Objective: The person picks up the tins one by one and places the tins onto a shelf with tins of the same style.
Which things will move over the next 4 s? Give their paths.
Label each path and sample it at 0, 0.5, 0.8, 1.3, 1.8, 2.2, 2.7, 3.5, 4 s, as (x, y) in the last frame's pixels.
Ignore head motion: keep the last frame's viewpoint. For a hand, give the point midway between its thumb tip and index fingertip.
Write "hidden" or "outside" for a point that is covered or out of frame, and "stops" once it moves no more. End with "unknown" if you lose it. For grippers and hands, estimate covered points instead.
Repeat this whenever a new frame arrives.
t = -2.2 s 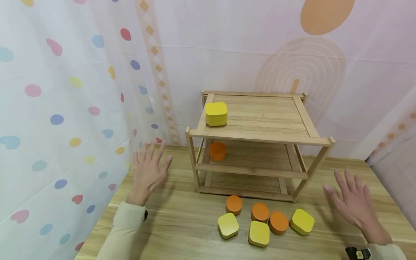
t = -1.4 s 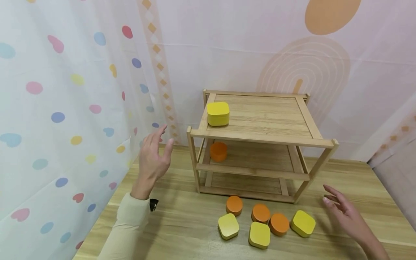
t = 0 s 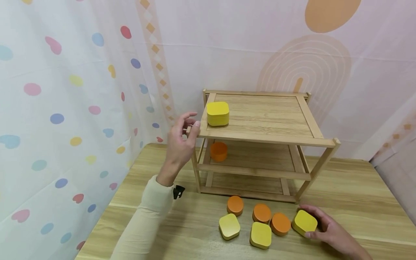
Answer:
yellow square tin: (305, 223) (304, 222) (304, 222) (303, 222) (304, 220) (304, 219) (304, 215) (304, 203) (300, 198)
right hand: (292, 217) (291, 218) (292, 219) (292, 219) (293, 217) (293, 216) (294, 211) (294, 200) (291, 194)

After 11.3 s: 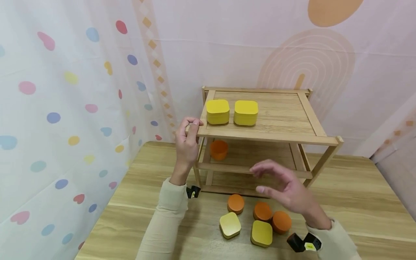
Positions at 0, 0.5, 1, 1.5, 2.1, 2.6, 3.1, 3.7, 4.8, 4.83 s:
yellow square tin: (261, 233) (261, 233) (261, 233) (262, 233) (260, 233) (260, 233) (260, 232) (260, 217) (261, 198) (261, 197)
right hand: (245, 180) (241, 209) (255, 221) (251, 226) (247, 230) (246, 232) (247, 229) (248, 214) (248, 194) (248, 194)

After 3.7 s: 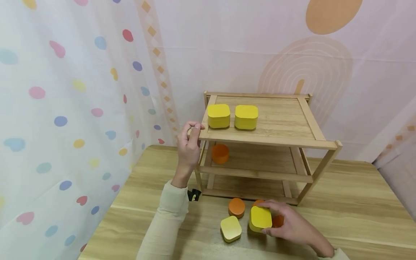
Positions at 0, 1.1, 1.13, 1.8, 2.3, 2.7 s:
yellow square tin: (261, 220) (261, 201) (261, 200) (262, 190) (264, 175) (268, 158)
right hand: (249, 217) (249, 197) (248, 197) (248, 188) (252, 173) (257, 158)

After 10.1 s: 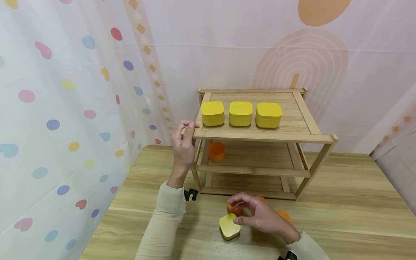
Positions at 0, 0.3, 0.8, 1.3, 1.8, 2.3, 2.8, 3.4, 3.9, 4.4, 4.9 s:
yellow square tin: (229, 226) (229, 226) (230, 226) (229, 226) (228, 227) (228, 227) (227, 227) (223, 232) stops
right hand: (221, 210) (222, 214) (224, 220) (223, 222) (222, 221) (216, 223) (216, 223) (211, 227) stops

